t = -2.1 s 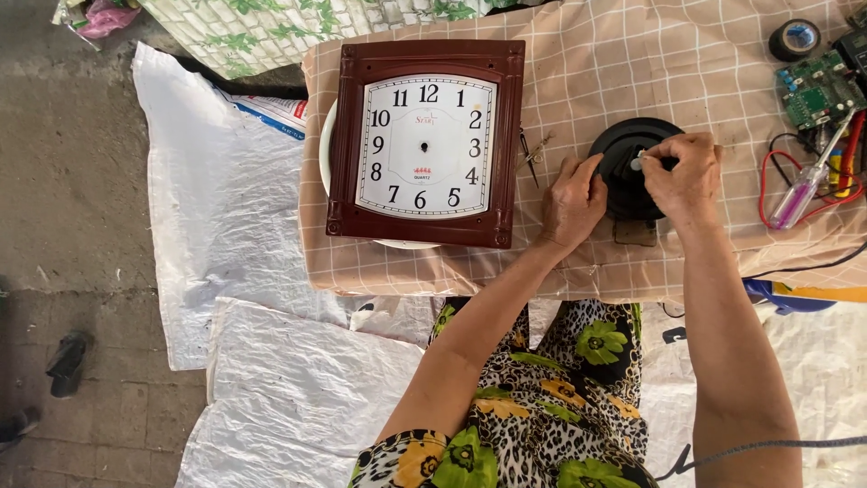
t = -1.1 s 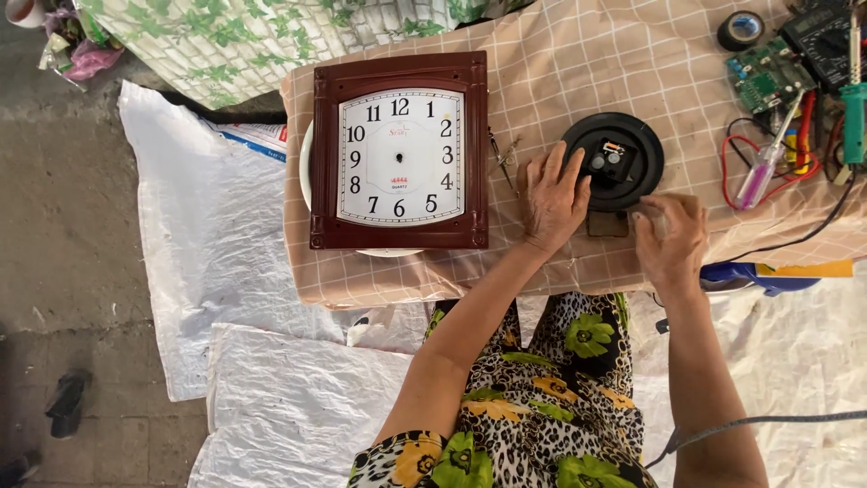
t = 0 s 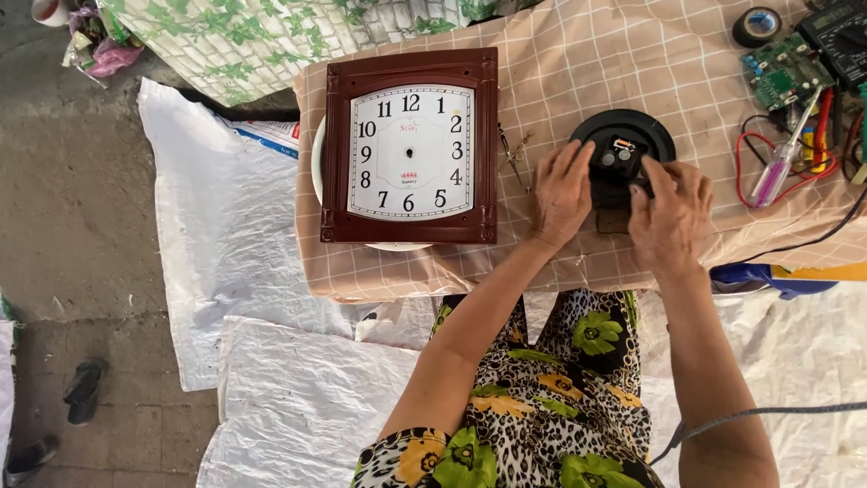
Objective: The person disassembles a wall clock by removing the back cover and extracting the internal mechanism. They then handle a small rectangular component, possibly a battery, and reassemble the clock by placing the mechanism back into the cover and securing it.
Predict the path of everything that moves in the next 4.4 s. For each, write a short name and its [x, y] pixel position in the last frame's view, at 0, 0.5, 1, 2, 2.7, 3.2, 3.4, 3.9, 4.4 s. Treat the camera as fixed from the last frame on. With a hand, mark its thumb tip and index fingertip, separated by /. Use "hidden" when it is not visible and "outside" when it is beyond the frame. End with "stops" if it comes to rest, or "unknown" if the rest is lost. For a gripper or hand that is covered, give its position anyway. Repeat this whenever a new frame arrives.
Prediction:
tiny gear with thin shaft: hidden hidden [534, 191] [534, 191] [534, 191] [551, 201] [558, 205] [578, 217] [590, 236]
left hand: [584, 166]/[594, 141] [586, 182]/[598, 164] [555, 232]/[544, 205] [558, 234]/[550, 208] [562, 231]/[556, 208] [558, 229]/[546, 203] [556, 230]/[545, 201] [553, 226]/[546, 195] [570, 220]/[583, 215]
right hand: [637, 184]/[643, 160] [621, 236]/[639, 204] [614, 239]/[631, 208] [617, 233]/[631, 209] [616, 233]/[632, 210] [580, 219]/[583, 215] [568, 209]/[572, 211] [577, 219]/[577, 215] [599, 244]/[598, 245]

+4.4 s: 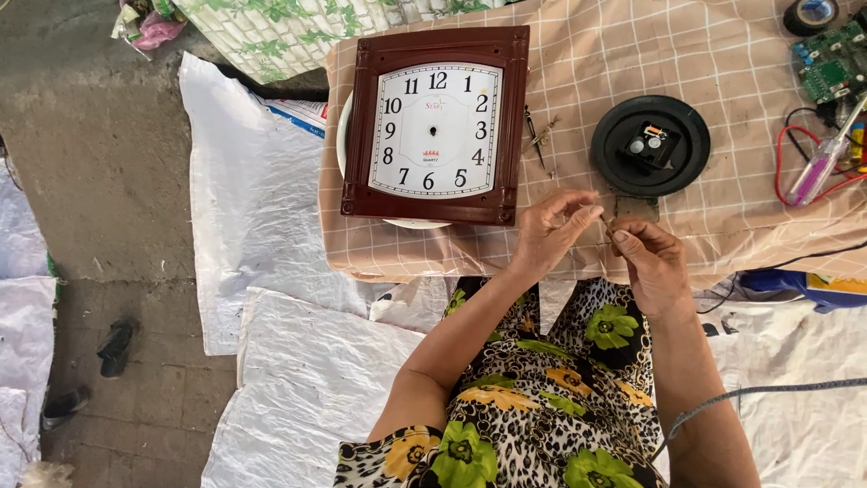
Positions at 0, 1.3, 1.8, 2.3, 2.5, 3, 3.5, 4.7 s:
tiny gear with thin shaft: [606, 224] [616, 226] [625, 227] [629, 232] [628, 232] [631, 230] [652, 220] [672, 221]
left hand: [584, 203]/[598, 200] [613, 234]/[614, 215] [624, 229]/[623, 221] [622, 234]/[624, 229] [622, 233]/[624, 232] [622, 233]/[626, 233] [644, 221]/[645, 221] [662, 229]/[668, 213]
right hand: [614, 232]/[613, 233] [621, 246]/[620, 246] [621, 248]/[618, 244] [629, 236]/[634, 229] [630, 233]/[634, 232] [637, 228]/[638, 229] [663, 216]/[659, 213] [681, 218]/[687, 214]

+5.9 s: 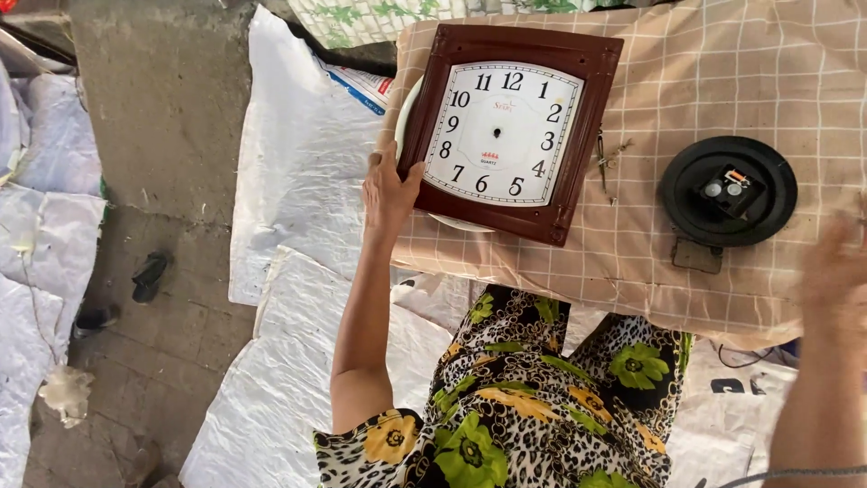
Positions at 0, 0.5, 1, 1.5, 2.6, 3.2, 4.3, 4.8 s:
translucent mechanism cover: [698, 255] [698, 255] [698, 255] hidden [704, 259] [721, 266] [736, 192] [739, 186]
left hand: [419, 165]/[386, 128] [417, 165]/[402, 144] [413, 166]/[402, 146] [418, 168]/[400, 148] [688, 269]/[701, 240] [708, 262]/[723, 246] [709, 198]/[730, 183] [730, 188]/[737, 170]

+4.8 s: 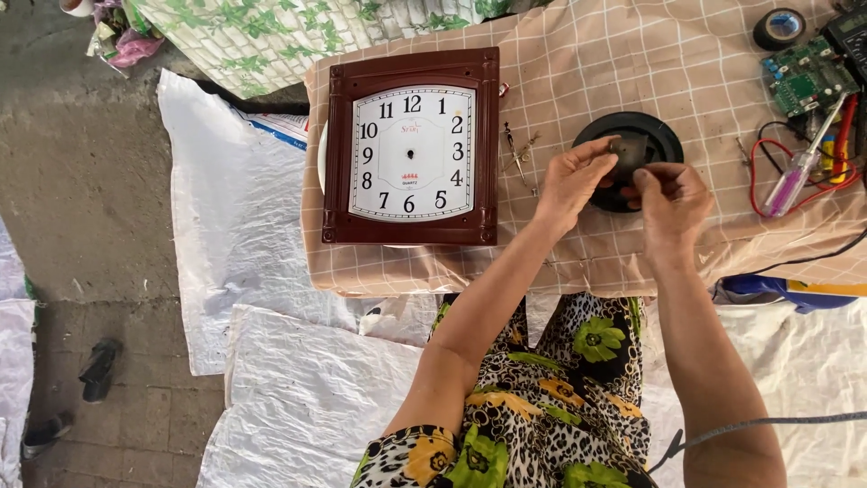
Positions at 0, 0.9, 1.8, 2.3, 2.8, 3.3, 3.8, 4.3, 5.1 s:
round black plastic holder: [627, 161] [627, 161] [627, 161] [630, 163] [628, 165] [640, 151] [687, 130] [656, 141] [632, 160]
black square clock mechanism: [627, 163] [632, 159] [631, 161] [627, 160] [590, 146] [569, 154] [575, 156] [578, 150] [635, 176]
translucent mechanism cover: [626, 153] [631, 153] [631, 157] [626, 156] [586, 145] [564, 153] [571, 156] [574, 150] [631, 178]
left hand: [616, 157]/[618, 140] [613, 149]/[619, 132] [623, 145]/[618, 134] [621, 152]/[614, 140] [584, 138]/[577, 131] [559, 143]/[553, 137] [564, 146]/[556, 141] [567, 142]/[560, 133] [624, 175]/[611, 168]
right hand: [640, 172]/[645, 166] [637, 188]/[661, 162] [636, 185]/[654, 158] [642, 185]/[658, 155] [616, 221]/[623, 186] [639, 190]/[636, 180] [725, 171]/[731, 170] [664, 182]/[658, 175] [650, 186]/[665, 169]

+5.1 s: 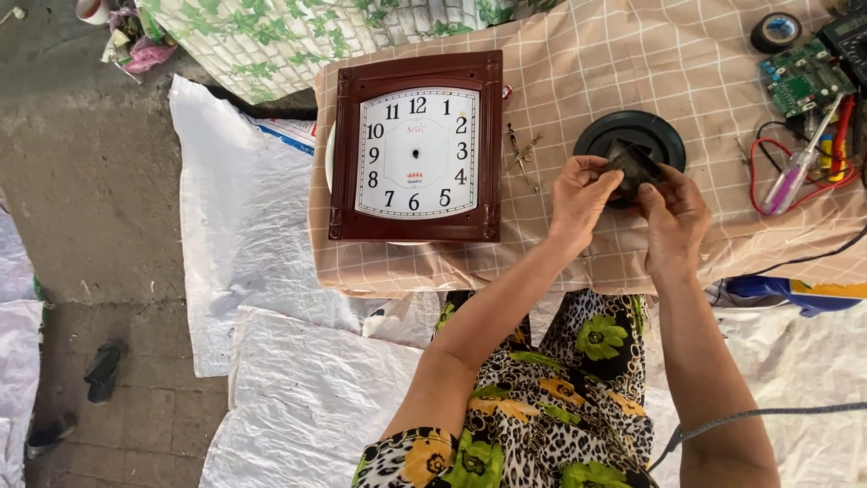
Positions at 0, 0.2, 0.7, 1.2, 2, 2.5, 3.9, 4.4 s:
black square clock mechanism: [631, 174] [632, 178] [630, 184] [633, 196] [615, 187] [607, 190] [609, 192] [607, 199]
translucent mechanism cover: [627, 175] [628, 182] [629, 188] [631, 200] [610, 189] stops
left hand: [620, 172]/[608, 166] [622, 175]/[613, 161] [618, 180]/[617, 170] [618, 190]/[618, 181] [612, 179]/[606, 166] [603, 181]/[601, 167] [609, 181]/[612, 167] [613, 187]/[621, 173]
right hand: [646, 183]/[660, 166] [649, 188]/[657, 166] [652, 190]/[654, 163] [645, 203]/[653, 182] [627, 201]/[639, 193] [631, 192]/[632, 181] [650, 175]/[638, 177] [640, 187]/[633, 190]

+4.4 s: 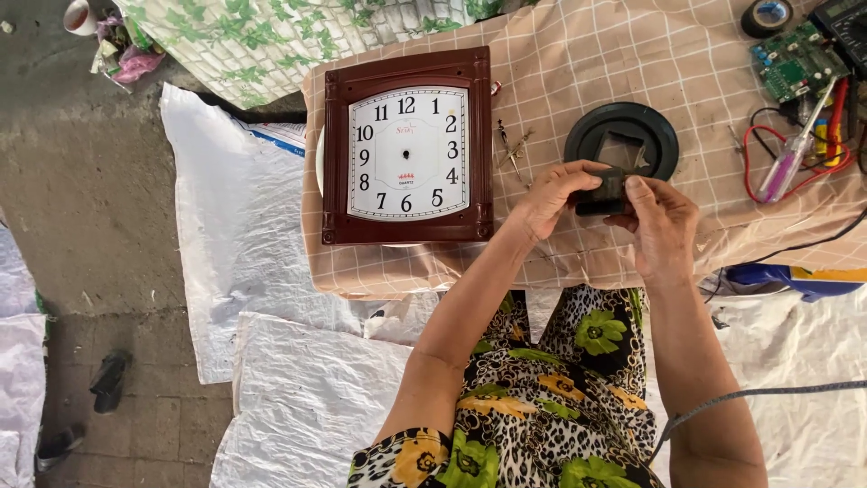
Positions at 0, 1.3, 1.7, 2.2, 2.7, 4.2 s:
black square clock mechanism: [600, 192] [620, 202] [625, 209] [608, 202] [601, 218] [631, 187]
translucent mechanism cover: [600, 187] [620, 198] [625, 205] [604, 201] [596, 216] [626, 190]
left hand: [606, 181]/[613, 166] [606, 193]/[616, 178] [596, 180]/[617, 182] [589, 206]/[593, 176] [587, 222]/[590, 191] [608, 198]/[616, 162]
right hand: [634, 179]/[626, 183] [637, 189]/[635, 192] [642, 195]/[640, 194] [618, 230]/[640, 179] [597, 236]/[627, 188] [631, 199]/[644, 188]

